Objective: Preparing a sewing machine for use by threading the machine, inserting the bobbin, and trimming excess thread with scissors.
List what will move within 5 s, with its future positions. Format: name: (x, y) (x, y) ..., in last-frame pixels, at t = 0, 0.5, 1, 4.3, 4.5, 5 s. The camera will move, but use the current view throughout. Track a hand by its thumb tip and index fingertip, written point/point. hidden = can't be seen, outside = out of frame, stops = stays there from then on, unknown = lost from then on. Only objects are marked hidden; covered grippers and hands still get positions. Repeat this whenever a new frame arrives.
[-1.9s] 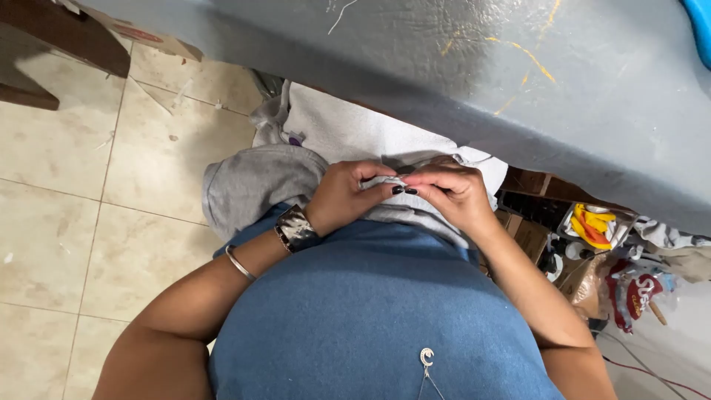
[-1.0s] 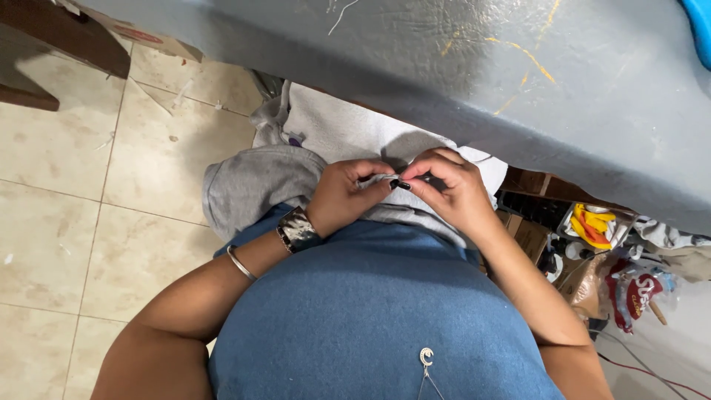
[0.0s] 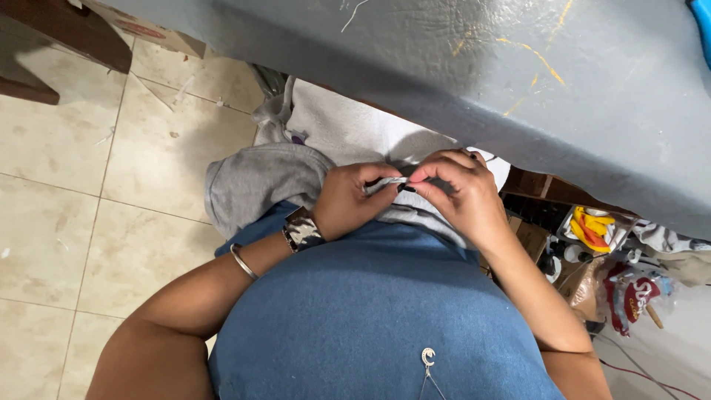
light gray garment: (353, 159) (353, 160) (355, 161) (377, 190) (380, 191) (383, 194)
blue-handled scissors: (704, 27) (704, 27) (704, 27) (599, 278) (503, 245) (469, 215)
left hand: (397, 187)/(398, 172) (395, 189)/(398, 175) (400, 191)/(402, 176) (410, 164)/(412, 168) (414, 160)/(412, 167) (421, 164)/(413, 169)
right hand: (409, 184)/(415, 180) (466, 151)/(455, 178) (409, 189)/(413, 183) (611, 303)/(616, 248) (511, 268)/(508, 230) (487, 246)/(484, 206)

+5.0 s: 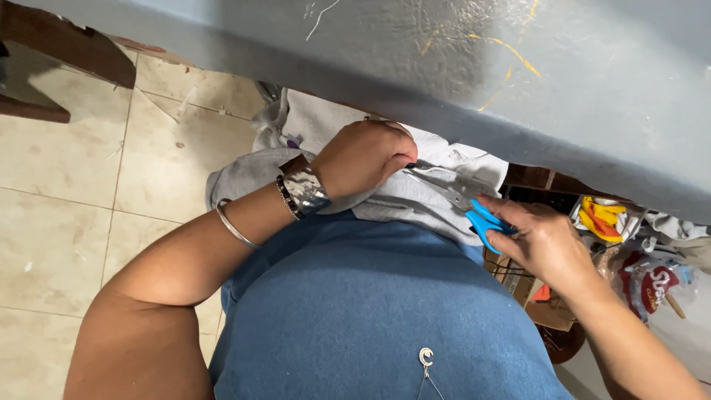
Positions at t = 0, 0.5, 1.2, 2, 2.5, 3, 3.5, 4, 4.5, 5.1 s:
light gray garment: (378, 191) (379, 192) (382, 195) (393, 193) (401, 198) (360, 162) (368, 167) stops
blue-handled scissors: (467, 208) (462, 201) (454, 197) hidden hidden hidden hidden hidden hidden hidden
left hand: (414, 158)/(407, 164) (415, 157)/(407, 166) (415, 153)/(413, 155) (405, 174)/(406, 166) (407, 183)/(413, 171) (404, 188)/(412, 179) (410, 207)/(416, 201) (408, 206)/(413, 202) stops
right hand: (487, 239)/(482, 198) (480, 230)/(474, 191) (479, 226)/(470, 193) (637, 295)/(650, 253) unknown

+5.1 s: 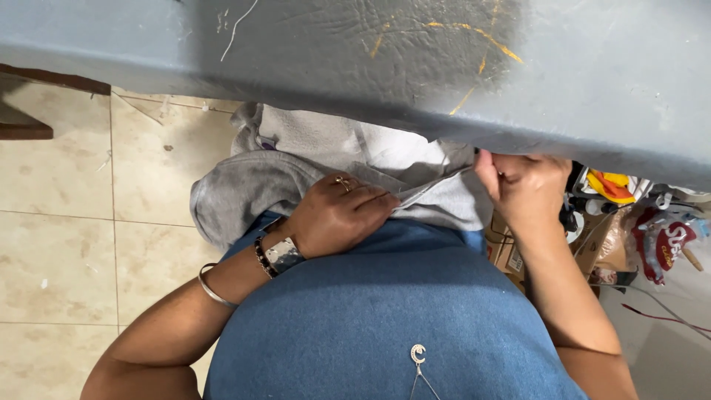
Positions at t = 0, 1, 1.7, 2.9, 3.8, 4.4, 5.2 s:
light gray garment: (344, 166) (344, 165) (389, 190) (402, 197) (411, 198) (384, 193) (395, 188)
left hand: (392, 206)/(395, 200) (392, 206)/(394, 201) (387, 176)/(389, 161) (413, 177)/(407, 171) (431, 170)/(432, 154) (424, 161)/(419, 169) (438, 157)/(435, 146)
right hand: (477, 161)/(480, 176) (463, 165)/(471, 168) (440, 180)/(432, 166) (430, 177)/(437, 168) (467, 172)/(473, 168) (466, 169)/(471, 172) (460, 175)/(465, 169)

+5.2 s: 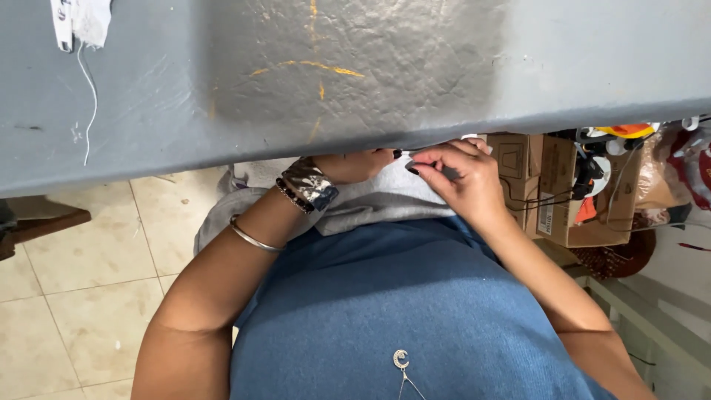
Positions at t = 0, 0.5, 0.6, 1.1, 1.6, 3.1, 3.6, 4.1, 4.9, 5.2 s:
light gray garment: (361, 194) (358, 196) (357, 196) (370, 203) (371, 204) (381, 194) (368, 198) (349, 208) (338, 212) (337, 215)
left hand: (400, 152)/(396, 141) (405, 149)/(400, 134) (398, 153)/(399, 143) (401, 172)/(400, 150) (403, 167)/(400, 150) (436, 152)/(430, 125) (366, 175)/(363, 138) (352, 186)/(356, 174) (345, 184)/(350, 171) (346, 184)/(349, 170)
right hand: (414, 168)/(416, 161) (445, 146)/(459, 157) (485, 136)/(499, 157) (412, 171)/(418, 161) (446, 147)/(457, 154) (531, 136)/(549, 165) (426, 162)/(433, 151) (394, 187)/(389, 172) (366, 184)/(364, 169) (359, 181)/(359, 176)

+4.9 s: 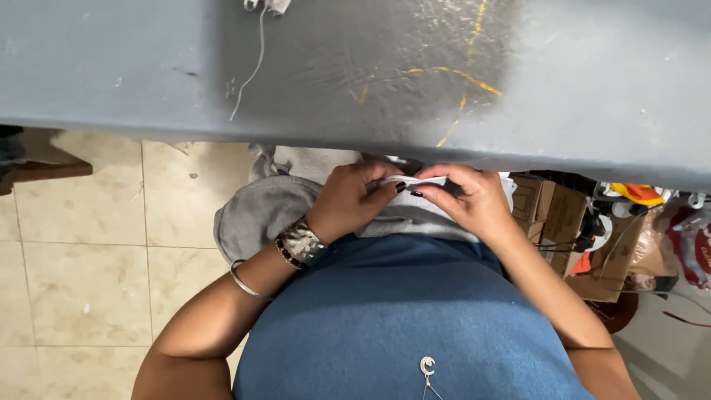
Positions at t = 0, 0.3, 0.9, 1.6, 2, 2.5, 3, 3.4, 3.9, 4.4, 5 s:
light gray garment: (383, 213) (382, 216) (385, 214) (404, 219) (407, 220) (406, 219) (409, 219) (408, 218) (406, 220) (320, 175) (410, 214)
left hand: (398, 187)/(403, 175) (399, 187)/(403, 175) (396, 191)/(400, 179) (423, 188)/(421, 179) (425, 192)/(417, 188) (423, 191)/(417, 188) (423, 192)/(419, 188) (423, 193)/(417, 187) (422, 192)/(416, 188) (435, 192)/(426, 185) (429, 188)/(428, 181)
right hand: (416, 191)/(417, 177) (411, 188)/(412, 182) (467, 164)/(477, 161) (442, 196)/(447, 183) (440, 192)/(443, 186) (477, 177)/(487, 181) (441, 194)/(441, 183) (440, 192)/(443, 189) (482, 170)/(498, 177) (464, 187)/(460, 179) (454, 190)/(458, 183)

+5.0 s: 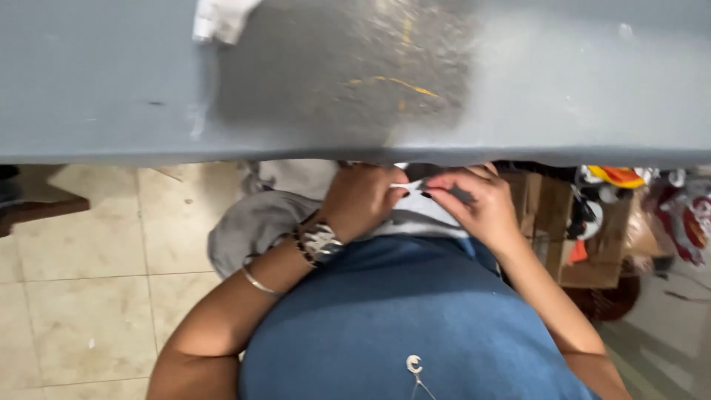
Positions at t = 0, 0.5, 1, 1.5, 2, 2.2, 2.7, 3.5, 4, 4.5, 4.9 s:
light gray garment: (389, 219) (394, 225) (393, 224) (392, 223) (362, 227) (359, 230) (348, 215) (357, 225) (368, 226) stops
left hand: (405, 192)/(405, 186) (408, 200)/(405, 193) (406, 199)/(403, 193) (404, 203)/(402, 190) (366, 210)/(367, 193) (371, 211)/(370, 197) (362, 223)/(359, 193) (367, 207)/(369, 194) (375, 205)/(374, 186) stops
right hand: (429, 192)/(431, 185) (419, 197)/(424, 188) (442, 189)/(450, 186) (424, 208)/(420, 177) (388, 211)/(386, 197) (384, 213)/(385, 202) (389, 206)/(388, 200) (406, 207)/(404, 187) (396, 204)/(397, 196) (389, 202)/(384, 191) (387, 204)/(381, 196)

